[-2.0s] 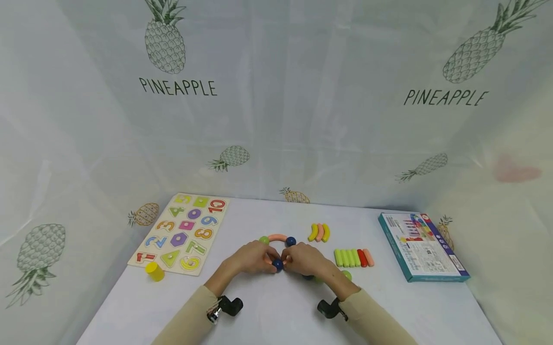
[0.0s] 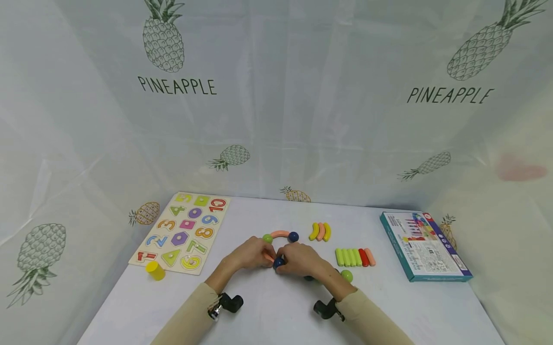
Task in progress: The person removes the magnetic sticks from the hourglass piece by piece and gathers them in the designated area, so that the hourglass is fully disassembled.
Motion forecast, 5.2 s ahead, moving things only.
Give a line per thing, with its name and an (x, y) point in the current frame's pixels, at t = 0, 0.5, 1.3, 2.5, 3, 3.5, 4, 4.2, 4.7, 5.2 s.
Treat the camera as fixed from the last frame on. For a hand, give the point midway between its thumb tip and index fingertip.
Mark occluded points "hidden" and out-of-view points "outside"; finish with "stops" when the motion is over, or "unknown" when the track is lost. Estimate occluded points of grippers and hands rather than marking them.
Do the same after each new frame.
dark blue magnetic ball: (280, 262) (281, 262) (291, 269) (293, 275) stops
curved peach magnetic stick: hidden hidden (289, 247) (287, 249) (287, 251) (288, 253) (298, 244) (308, 237) (333, 227) (334, 232)
left hand: (274, 266) (274, 267) (270, 261) (273, 236) (270, 237) stops
right hand: (278, 269) (279, 271) (291, 276) (293, 249) (290, 246) (290, 246) (300, 237) (310, 230) (335, 222) (337, 228)

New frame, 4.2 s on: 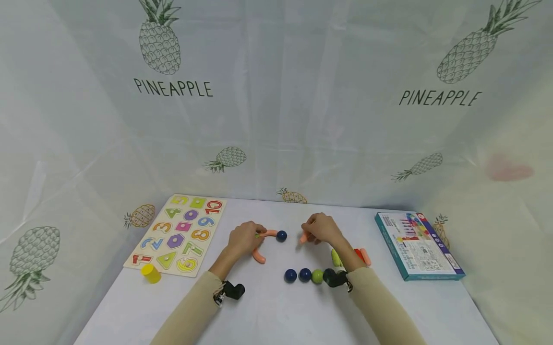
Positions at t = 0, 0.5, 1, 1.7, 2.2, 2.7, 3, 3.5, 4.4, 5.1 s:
dark blue magnetic ball: (281, 236) (281, 236) (279, 234) (276, 227) stops
green magnetic ball: hidden (257, 236) (256, 235) (257, 239) (261, 243) (269, 247) stops
curved peach magnetic stick: (304, 238) (329, 228) (329, 233) stops
curved peach magnetic stick: (258, 257) (258, 257) (258, 257) (269, 256) (277, 255) (279, 254) (277, 254) (277, 253) (333, 226) (338, 233)
left hand: (266, 238) (265, 240) (263, 240) (265, 242) (269, 247) (274, 251) (275, 251) (274, 249) (273, 250) (268, 245)
right hand: (306, 231) (330, 223) (332, 228) (326, 222) (292, 242) (280, 260) (276, 261) (277, 258) (333, 219) (340, 230)

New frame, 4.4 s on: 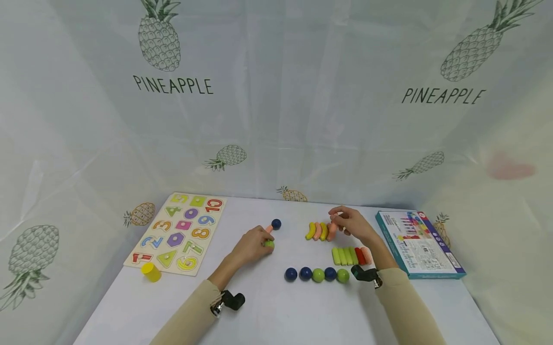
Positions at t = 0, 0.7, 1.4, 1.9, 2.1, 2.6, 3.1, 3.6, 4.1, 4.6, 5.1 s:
dark blue magnetic ball: (276, 224) (275, 224) (275, 225) (267, 226) (268, 228) (266, 230) (261, 230) (260, 232) (260, 235) (259, 238) (265, 244)
green magnetic ball: (269, 244) (271, 247) (271, 248) (280, 247) (285, 249) (286, 249) (278, 262) (276, 273) stops
curved peach magnetic stick: (269, 230) (268, 232) (268, 233) (271, 244) (275, 247) (275, 249) (271, 247) (271, 247) (272, 247) (268, 248) (279, 250)
left hand: (274, 249) (268, 244) (269, 243) (276, 250) (280, 251) (281, 253) (276, 250) (276, 251) (273, 249) (262, 242) (270, 251)
right hand: (334, 218) (341, 229) (340, 229) (327, 225) (305, 236) (284, 254) (277, 269) (274, 280) (278, 269) (289, 254) (292, 253)

